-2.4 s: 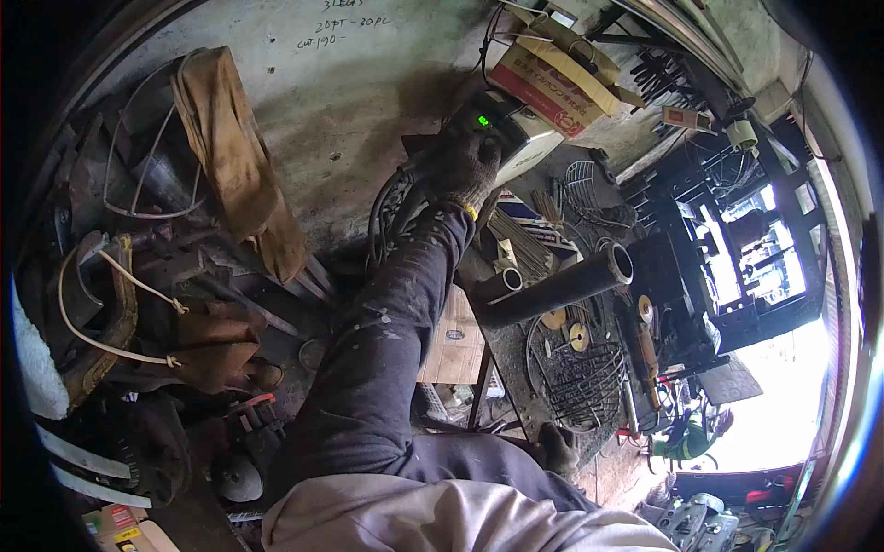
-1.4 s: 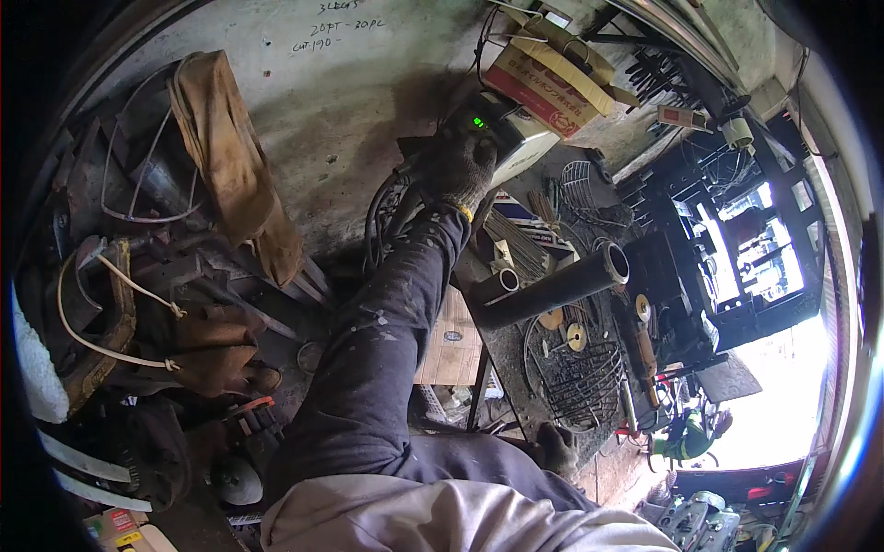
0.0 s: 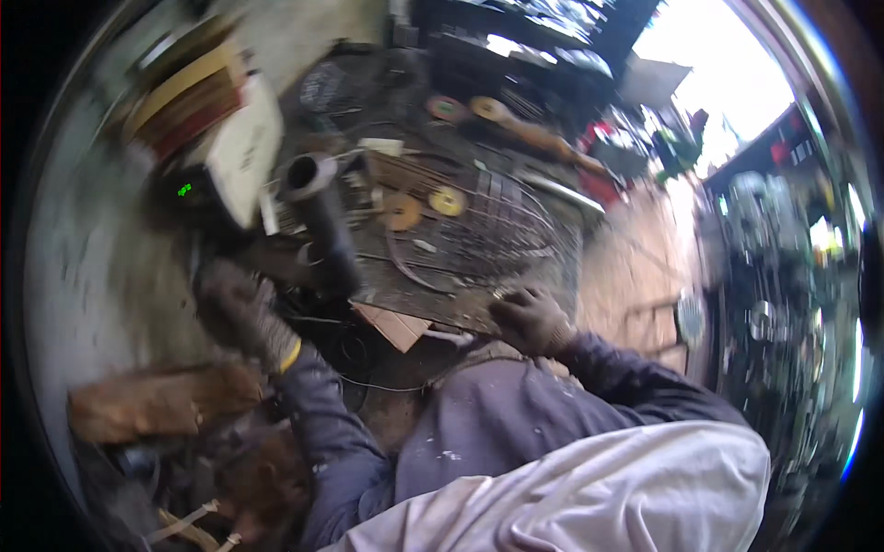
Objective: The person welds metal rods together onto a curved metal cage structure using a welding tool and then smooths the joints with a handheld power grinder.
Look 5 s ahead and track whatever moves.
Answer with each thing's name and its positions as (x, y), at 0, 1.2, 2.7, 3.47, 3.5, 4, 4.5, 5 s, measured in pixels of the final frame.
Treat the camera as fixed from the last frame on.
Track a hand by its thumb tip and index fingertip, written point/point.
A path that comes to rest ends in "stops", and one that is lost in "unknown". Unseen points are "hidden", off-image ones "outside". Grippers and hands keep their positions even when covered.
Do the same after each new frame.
thin straight metal rod: hidden hidden hidden (541, 180) (541, 185) (545, 218) (536, 194) (540, 204)
left hand: (237, 283)/(231, 278) (539, 311)/(528, 304) (577, 283)/(569, 281) (577, 200)/(567, 206) (579, 201)/(568, 206) (585, 245)/(553, 247) (579, 214)/(555, 215) (582, 219)/(556, 217)
right hand: (502, 328)/(496, 307) (624, 340)/(623, 338) (537, 190)/(535, 189) (596, 219)/(578, 211) (597, 222)/(578, 215) (598, 194)/(580, 184) (600, 186)/(581, 183) (588, 182)/(568, 178)

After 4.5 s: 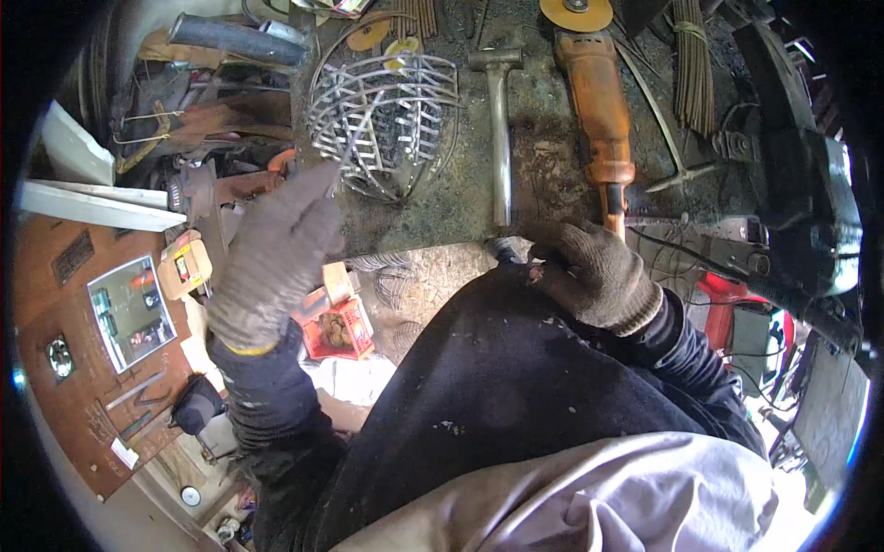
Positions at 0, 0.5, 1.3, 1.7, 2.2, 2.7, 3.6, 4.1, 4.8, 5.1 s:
thin straight metal rod: (343, 135) (371, 153) (375, 158) (374, 155) (376, 158) (377, 160) (378, 162) (378, 166) (377, 152) (365, 141)
left hand: (330, 211)/(339, 179) (361, 225)/(357, 184) (372, 239)/(364, 197) (372, 233)/(360, 193) (374, 237)/(361, 196) (379, 239)/(365, 201) (377, 236)/(365, 200) (379, 243)/(369, 209) (390, 228)/(372, 187) (373, 223)/(375, 189)
right hand: (540, 277)/(529, 231) (550, 250)/(546, 205) (471, 145)/(458, 97) (472, 151)/(459, 102) (467, 141)/(458, 100) (465, 130)/(457, 99) (463, 131)/(455, 99) (464, 131)/(456, 97) (500, 249)/(490, 185) (585, 291)/(593, 232)

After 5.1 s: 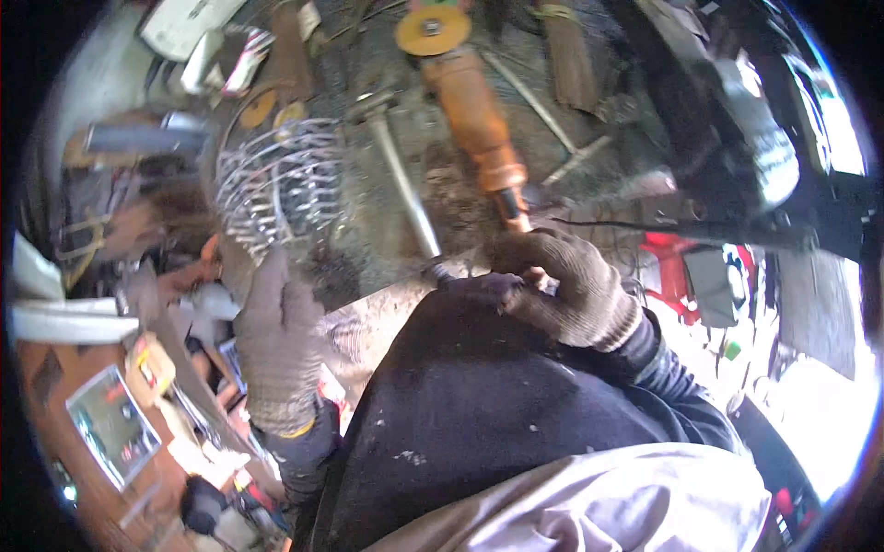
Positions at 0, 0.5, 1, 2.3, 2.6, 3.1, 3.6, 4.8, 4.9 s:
orange angle grinder: (474, 117) (480, 130) (443, 91) (451, 98) stops
taped welding electrode holder: (760, 232) (760, 232) (760, 232) (778, 269) (833, 280) (433, 18) (406, 70) (394, 121) (393, 123)
left hand: (298, 290)/(294, 257) (295, 275)/(283, 240) (286, 275)/(276, 240) (301, 273)/(285, 239) (299, 263)/(284, 238) (300, 282)/(284, 249) (310, 297)/(290, 258) stops
right hand: (507, 300)/(499, 242) (512, 283)/(534, 265) (460, 230)/(487, 223) (726, 230)/(740, 247) unknown

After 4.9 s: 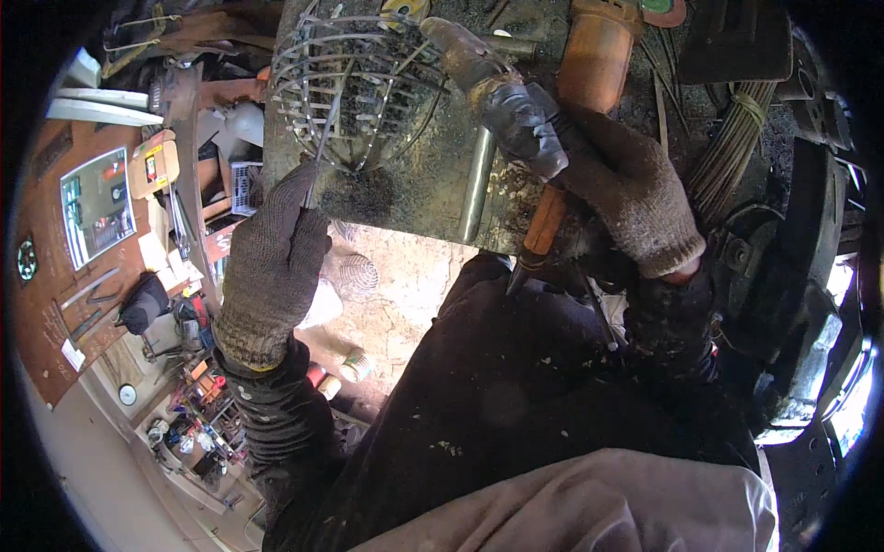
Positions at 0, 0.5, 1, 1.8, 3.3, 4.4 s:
taped welding electrode holder: (506, 103) (498, 103) hidden hidden hidden (485, 128)
left hand: (311, 218)/(314, 168) (319, 213)/(323, 167) (316, 222)/(316, 186) (316, 210)/(314, 166) (309, 228)/(302, 175) (313, 216)/(310, 163)
right hand: (559, 157)/(553, 118) (592, 157)/(559, 122) (591, 160)/(572, 120) (583, 149)/(570, 115) (566, 168)/(554, 123) (540, 178)/(534, 122)

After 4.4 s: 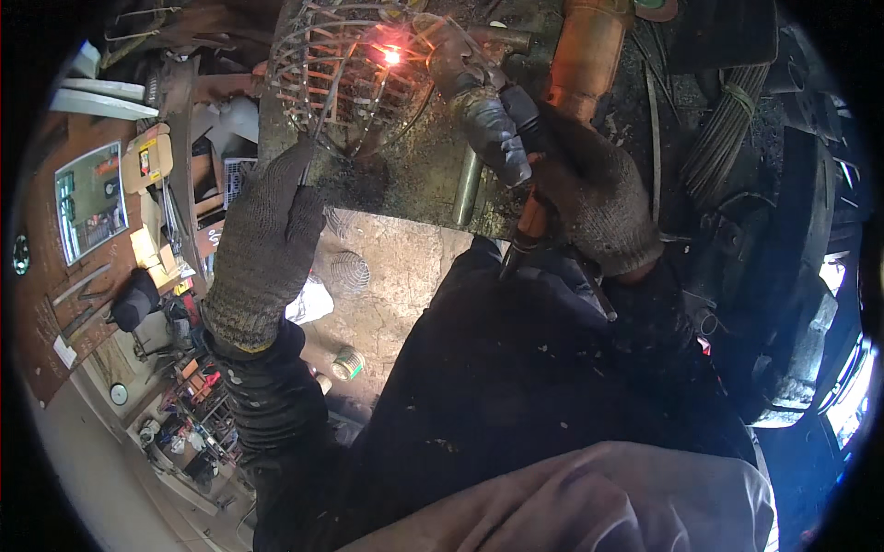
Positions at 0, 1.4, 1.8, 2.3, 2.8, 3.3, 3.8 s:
thin straight metal rod: (327, 110) hidden (335, 97) (335, 97) (320, 148) (421, 151) hidden
taped welding electrode holder: (482, 110) (556, 106) (558, 116) (542, 111) (578, 115) (702, 226) (232, 185)
left hand: (310, 198)/(309, 146) (311, 191)/(316, 142) (311, 187)/(316, 136) (308, 183)/(314, 137) (298, 263)/(290, 210) (386, 273)/(391, 245) (294, 268)/(345, 244)
right hand: (535, 162)/(529, 110) (588, 172)/(591, 117) (584, 193)/(596, 132) (567, 201)/(589, 134) (602, 195)/(616, 142) (632, 346)/(689, 253) (266, 307)/(275, 252)

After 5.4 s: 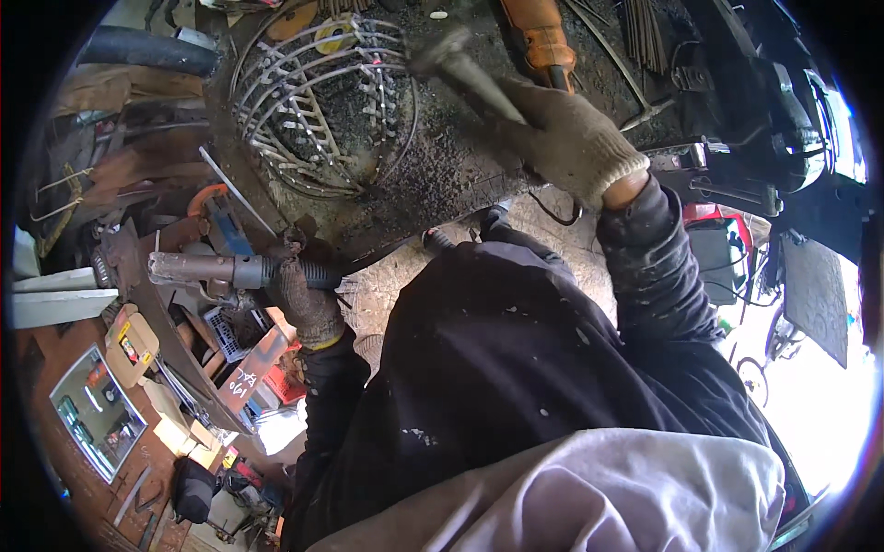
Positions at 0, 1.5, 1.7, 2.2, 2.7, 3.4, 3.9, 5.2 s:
thin straight metal rod: (238, 192) (237, 193) (236, 197) (234, 203) (236, 200) (234, 202) (241, 220) (325, 164)
taped welding electrode holder: (232, 272) (230, 269) (231, 273) (232, 278) (232, 275) (228, 272) (229, 276) (223, 291)
steel-handled hammer: (472, 80) (502, 64) (499, 67) (500, 31) (499, 44) (498, 49) (484, 66) (421, 207)
left hand: (290, 258)/(288, 237) (285, 269)/(287, 246) (282, 270)/(283, 248) (281, 260)/(283, 244) (282, 276)/(284, 247) (279, 272)/(280, 246) (279, 277)/(275, 254) (299, 326)/(293, 303)
right hand: (502, 129)/(493, 88) (518, 126)/(515, 86) (514, 132)/(511, 92) (521, 95)/(522, 49) (517, 120)/(508, 74) (509, 153)/(505, 87) (493, 188)/(485, 141) (312, 252)/(305, 237)

